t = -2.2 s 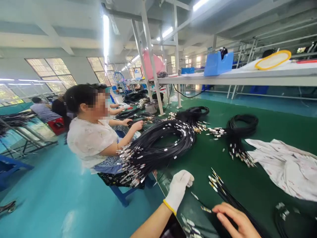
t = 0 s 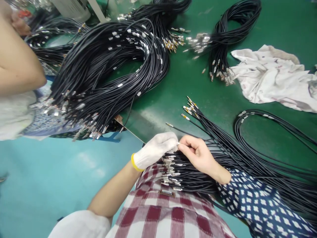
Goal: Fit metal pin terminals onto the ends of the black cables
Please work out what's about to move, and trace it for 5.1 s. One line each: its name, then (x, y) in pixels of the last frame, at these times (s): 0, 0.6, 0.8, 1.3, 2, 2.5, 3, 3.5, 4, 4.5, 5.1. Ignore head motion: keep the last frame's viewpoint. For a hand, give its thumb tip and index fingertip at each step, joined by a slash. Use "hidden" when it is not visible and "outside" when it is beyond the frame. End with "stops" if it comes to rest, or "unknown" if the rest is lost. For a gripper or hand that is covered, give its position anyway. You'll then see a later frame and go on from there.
black cable with metal tip: (176, 128) (175, 129) (174, 133) (168, 136) (169, 135) (170, 135) hidden hidden hidden hidden hidden
black cable with metal tip: hidden hidden hidden hidden hidden hidden hidden (186, 131) (180, 133) stops
left hand: (176, 141)/(172, 149) (157, 125)/(161, 125) (162, 126)/(165, 127) (163, 132)/(165, 139) (166, 133)/(162, 140) (167, 133)/(164, 141) (161, 130)/(161, 137) (178, 127)/(181, 132) (174, 127)/(175, 132) (175, 127)/(176, 130) (175, 125)/(178, 131)
right hand: (177, 144)/(183, 152) (178, 131)/(181, 131) (180, 130)/(180, 133) (170, 136)/(171, 144) (168, 136)/(171, 145) (169, 136)/(170, 145) (172, 141)/(174, 137) (190, 131)/(189, 132) (182, 131)/(180, 141) stops

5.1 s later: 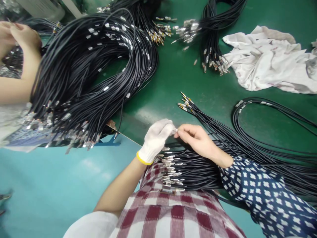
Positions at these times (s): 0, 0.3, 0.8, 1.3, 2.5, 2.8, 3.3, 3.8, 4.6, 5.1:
left hand: (171, 124)/(174, 130) (171, 124)/(175, 129) (172, 125)/(174, 132) (180, 137)/(181, 141) (167, 128)/(168, 137) (167, 131)/(168, 141) (169, 133)/(168, 142) (171, 135)/(167, 142) (173, 134)/(166, 144) (174, 136)/(166, 145)
right hand: (178, 131)/(176, 139) (177, 131)/(177, 141) (178, 131)/(179, 141) (192, 127)/(194, 123) (176, 137)/(178, 144) (173, 138)/(173, 147) (173, 138)/(176, 148) (172, 139)/(176, 149) stops

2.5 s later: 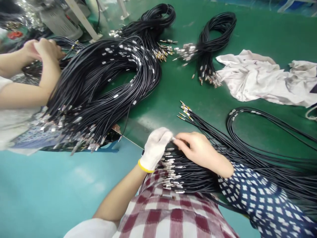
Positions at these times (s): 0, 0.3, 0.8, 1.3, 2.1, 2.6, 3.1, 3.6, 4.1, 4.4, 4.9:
black cable with metal tip: hidden hidden hidden hidden hidden hidden hidden hidden (184, 137) (175, 141) (173, 141)
left hand: (169, 132)/(169, 141) (168, 134)/(169, 144) (170, 137)/(169, 145) (172, 138)/(169, 145) (174, 137)/(167, 147) (174, 139)/(167, 148) (174, 141)/(167, 149) (181, 147)/(182, 152) (172, 131)/(171, 140) (170, 136)/(169, 147) (169, 138)/(168, 148)
right hand: (177, 140)/(178, 147) (174, 141)/(174, 150) (174, 141)/(176, 150) (173, 142)/(176, 152) (172, 142)/(177, 153) (172, 142)/(176, 153) (171, 145)/(175, 154) (198, 126)/(200, 127) (189, 138)/(188, 138) (175, 141)/(176, 151) (175, 140)/(174, 150)

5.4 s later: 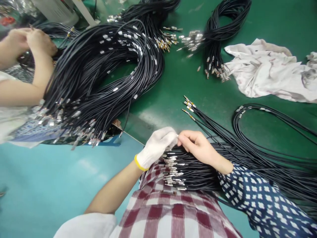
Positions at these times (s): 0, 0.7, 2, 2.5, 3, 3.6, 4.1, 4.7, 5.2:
black cable with metal tip: hidden hidden hidden hidden hidden hidden hidden (190, 136) (183, 132)
left hand: (174, 134)/(173, 142) (179, 98)/(200, 117) (180, 97)/(197, 115) (184, 99)/(199, 116) (185, 100)/(199, 117) (185, 100)/(199, 118) (172, 105)/(181, 113) (180, 125)/(183, 131) (177, 125)/(179, 130)
right hand: (178, 137)/(179, 148) (176, 138)/(177, 148) (175, 136)/(176, 147) (174, 137)/(177, 147) (174, 137)/(178, 147) (175, 137)/(180, 147) (179, 150)/(175, 142) (193, 136)/(196, 139) (183, 134)/(184, 143)

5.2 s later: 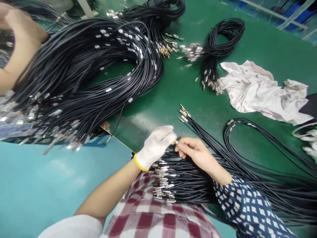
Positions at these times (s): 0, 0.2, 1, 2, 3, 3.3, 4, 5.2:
left hand: (171, 134)/(173, 139) (172, 135)/(175, 138) (173, 137)/(175, 140) (172, 135)/(174, 138) (173, 135)/(174, 138) (173, 134)/(174, 140) (173, 134)/(175, 137) (177, 129)/(176, 137)
right hand: (177, 144)/(177, 154) (178, 142)/(176, 149) (179, 145)/(179, 155) (181, 144)/(178, 138) (181, 142)/(179, 147) (181, 147)/(184, 143) (180, 141)/(178, 146) (177, 145)/(178, 154)

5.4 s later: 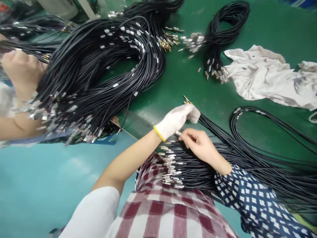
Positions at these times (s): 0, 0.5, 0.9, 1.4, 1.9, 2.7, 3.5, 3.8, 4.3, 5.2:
black cable with metal tip: (179, 134) (179, 134) (178, 135) (177, 133) (184, 127) (198, 123) (195, 125) stops
left hand: (195, 106)/(197, 118) (194, 100)/(203, 122) (193, 101)/(201, 120) (194, 97)/(203, 119) unknown
right hand: (181, 135)/(181, 143) (179, 135)/(180, 143) (179, 134)/(179, 143) (177, 132)/(178, 141) (184, 128)/(180, 131) (196, 122)/(191, 134) (192, 124)/(193, 138) (193, 124)/(192, 138) (195, 125)/(189, 132) (193, 126)/(192, 136)

